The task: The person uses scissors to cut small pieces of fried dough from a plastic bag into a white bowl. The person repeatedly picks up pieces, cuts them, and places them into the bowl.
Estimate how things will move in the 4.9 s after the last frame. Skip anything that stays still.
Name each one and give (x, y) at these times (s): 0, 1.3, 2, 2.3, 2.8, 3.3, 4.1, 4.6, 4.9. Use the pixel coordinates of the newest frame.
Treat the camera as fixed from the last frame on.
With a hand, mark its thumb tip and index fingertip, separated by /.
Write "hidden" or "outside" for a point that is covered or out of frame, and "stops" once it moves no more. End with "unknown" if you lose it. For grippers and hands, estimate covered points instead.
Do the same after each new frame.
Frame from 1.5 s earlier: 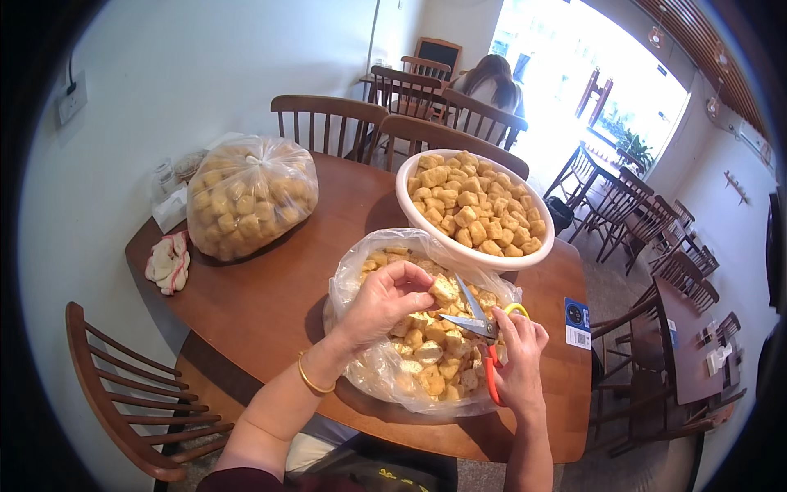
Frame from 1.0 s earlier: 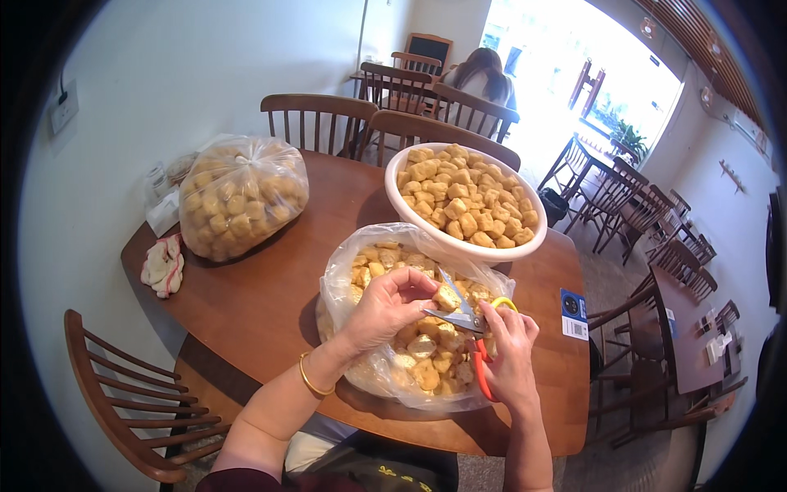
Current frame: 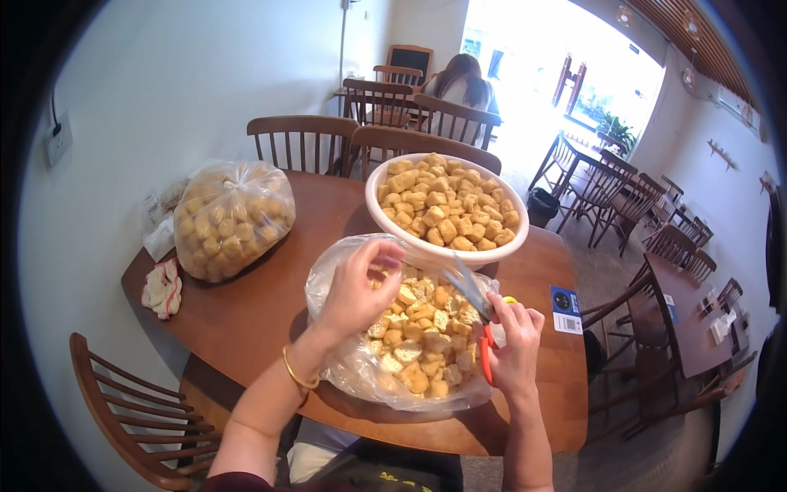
red and yellow handled scissors: (484, 311) (465, 322) (463, 325) (460, 326) (471, 327) (465, 323) (460, 329) (472, 322) (501, 303)
left hand: (394, 274)/(400, 255) (411, 304)/(411, 274) (415, 313)/(420, 286) (411, 311)/(412, 286) (404, 300)/(404, 284) (409, 305)/(412, 284) (412, 308)/(409, 284) (396, 299)/(402, 277) (430, 223)/(434, 219)
right hand: (481, 329)/(490, 295) (471, 346)/(473, 301) (467, 347)/(468, 305) (463, 348)/(465, 312) (469, 346)/(470, 313) (468, 346)/(471, 304) (465, 350)/(461, 316) (474, 337)/(475, 306) (491, 320)/(504, 289)

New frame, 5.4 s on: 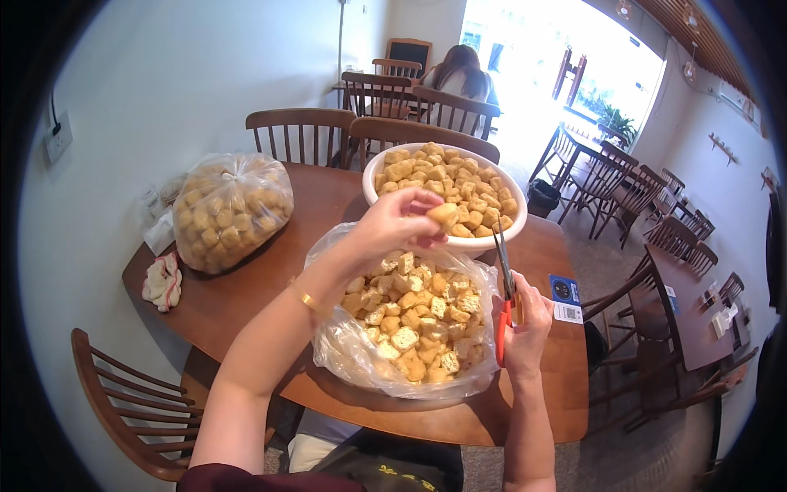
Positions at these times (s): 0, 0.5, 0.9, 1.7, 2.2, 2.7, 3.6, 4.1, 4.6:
red and yellow handled scissors: (509, 290) (474, 306) (467, 308) (461, 313) (458, 318) (468, 308) (461, 315) (458, 317) (482, 302)
golden fried dough piece: (443, 216) (403, 272) (411, 281) (416, 290) (414, 283) (408, 275) (419, 287) (416, 282) hidden
left hand: (439, 228)/(443, 205) (403, 289)/(401, 257) (407, 295)/(406, 265) (409, 305)/(411, 275) (403, 295)/(400, 276) (395, 286)/(392, 267) (405, 299)/(408, 277) (403, 288)/(399, 278) (389, 284)/(397, 269)
right hand: (495, 303)/(512, 273) (475, 329)/(479, 284) (472, 333)/(472, 288) (467, 338)/(464, 293) (465, 340)/(459, 308) (470, 330)/(473, 288) (463, 336)/(463, 299) (462, 340)/(460, 306) (477, 316)/(484, 285)

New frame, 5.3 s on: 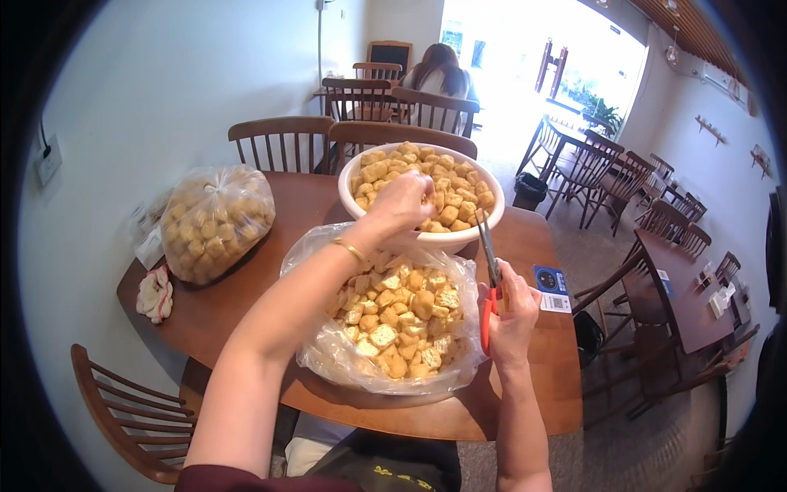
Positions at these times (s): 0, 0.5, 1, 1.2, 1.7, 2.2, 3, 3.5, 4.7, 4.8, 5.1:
red and yellow handled scissors: (494, 278) (453, 299) (444, 306) (442, 306) (439, 313) (449, 304) (442, 310) (438, 313) (474, 287) (477, 288) (467, 291)
golden fried dough piece: hidden (392, 262) (396, 278) (399, 281) (395, 275) (385, 269) (399, 280) (395, 277) hidden hidden hidden
golden fried dough piece: hidden hidden hidden hidden hidden hidden hidden hidden (417, 196) (419, 203) (393, 261)
left hand: (430, 203)/(424, 197) (386, 274)/(388, 252) (388, 292)/(393, 266) (391, 295)/(395, 270) (384, 287)/(383, 271) (377, 280)/(377, 261) (388, 291)/(389, 271) (383, 282)/(374, 261) (411, 203)/(411, 193) (411, 211)/(412, 200) (388, 271)/(387, 249)
right hand: (480, 292)/(497, 262) (456, 321)/(458, 276) (450, 333)/(447, 282) (446, 329)/(446, 285) (444, 333)/(441, 302) (452, 324)/(453, 283) (444, 329)/(443, 293) (445, 334)/(441, 304) (465, 303)/(476, 272) (466, 303)/(479, 272) (456, 307)/(468, 270)

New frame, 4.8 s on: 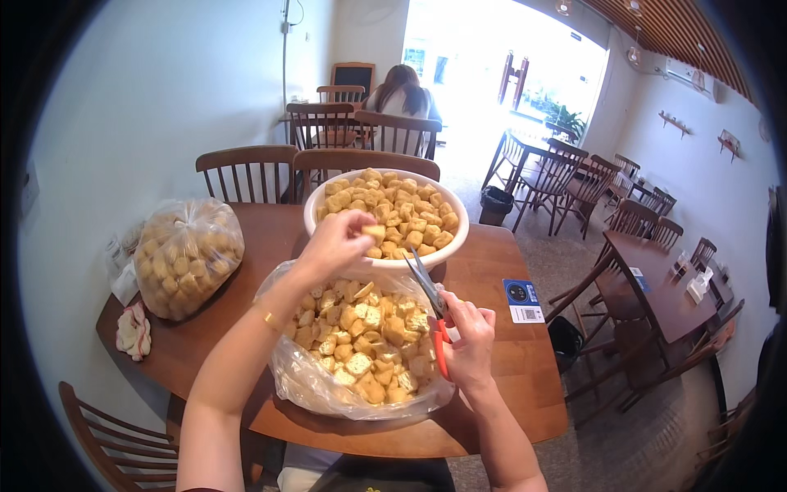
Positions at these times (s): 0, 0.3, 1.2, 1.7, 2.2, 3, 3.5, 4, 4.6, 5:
red and yellow handled scissors: (439, 311) (429, 315) (410, 328) (407, 332) (416, 333) (407, 334) (406, 335) (425, 323) (433, 313) (425, 318)
golden fried dough piece: (374, 232) (353, 294) (363, 308) (363, 305) (351, 307) (367, 310) (365, 307) hidden hidden hidden
golden fried dough piece: hidden hidden hidden hidden hidden hidden hidden hidden (363, 220) (356, 298)
left hand: (367, 241)/(367, 230) (348, 304)/(345, 282) (354, 320)/(353, 295) (352, 320)/(350, 298) (345, 314)/(342, 299) (354, 319)/(356, 306) (350, 317)/(349, 311) (329, 265)/(334, 257) (362, 230)/(357, 217) (348, 306)/(355, 287)
right hand: (430, 326)/(439, 295) (420, 331)/(427, 295) (417, 352)/(410, 307) (412, 352)/(406, 319) (417, 350)/(412, 317) (415, 353)/(408, 313) (410, 355)/(405, 325) (424, 339)/(423, 312) (432, 328)/(437, 300) (422, 333)/(427, 301)

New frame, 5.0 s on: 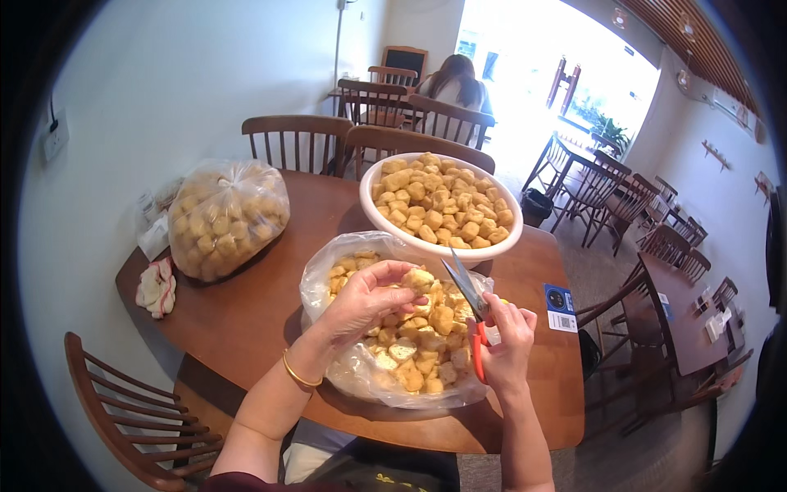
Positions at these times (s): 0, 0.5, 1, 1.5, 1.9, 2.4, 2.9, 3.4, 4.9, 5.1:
red and yellow handled scissors: (480, 311) (478, 315) (464, 317) (460, 319) (458, 323) (469, 318) (458, 322) (457, 324) (480, 313) (482, 312)
golden fried dough piece: hidden hidden hidden hidden hidden hidden hidden hidden (406, 200) (407, 245)
left hand: (410, 287)/(418, 270) (391, 279)/(397, 269) (400, 290)/(405, 270) (414, 305)/(410, 286) (410, 301)/(410, 282) (400, 291)/(399, 273) (411, 305)/(412, 283) (409, 299)/(412, 281) (398, 203)/(400, 190) (395, 249)/(405, 228)
right hand: (473, 326)/(486, 295) (471, 329)/(483, 297) (464, 338)/(471, 300) (461, 342)/(467, 300) (459, 343)/(460, 311) (463, 337)/(469, 303) (460, 344)/(465, 301) (459, 344)/(462, 307) (470, 325)/(483, 298) (470, 325)/(486, 298)

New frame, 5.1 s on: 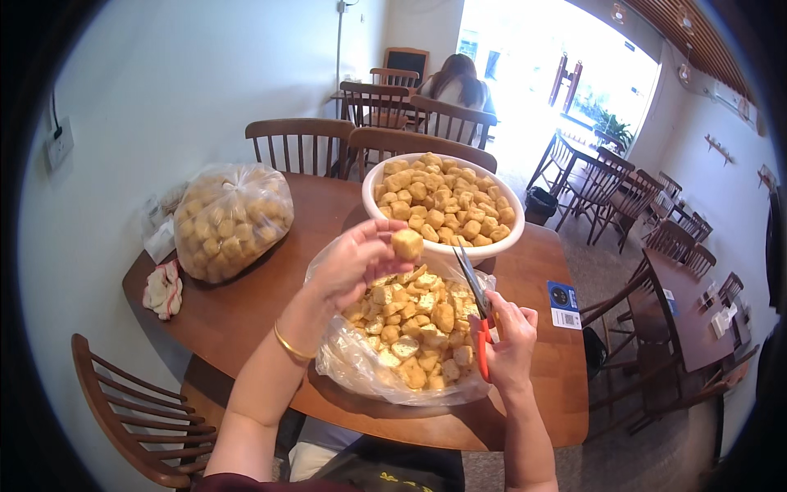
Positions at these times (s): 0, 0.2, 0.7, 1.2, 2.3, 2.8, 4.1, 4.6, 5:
red and yellow handled scissors: (483, 309) (481, 309) (465, 317) (461, 321) (464, 317) (462, 321) (489, 303) (497, 299) (483, 307)
golden fried dough piece: (407, 244) (413, 270) (415, 285) (422, 291) (416, 285) (425, 290) hidden hidden hidden
golden fried dough piece: hidden hidden hidden hidden hidden hidden hidden (434, 238) (410, 275)
left hand: (395, 247)/(405, 227) (404, 270)/(411, 252) (410, 297)/(408, 270) (414, 305)/(413, 278) (404, 292)/(409, 273) (409, 300)/(417, 283) (420, 221)/(429, 220) (420, 237)/(429, 230) (404, 283)/(410, 265)
right hand: (472, 322)/(486, 294) (470, 324)/(483, 294) (462, 337)/(471, 297) (460, 342)/(466, 301) (464, 339)/(470, 297) (459, 340)/(464, 303) (479, 319)/(493, 289) (484, 315)/(500, 285) (473, 325)/(485, 291)

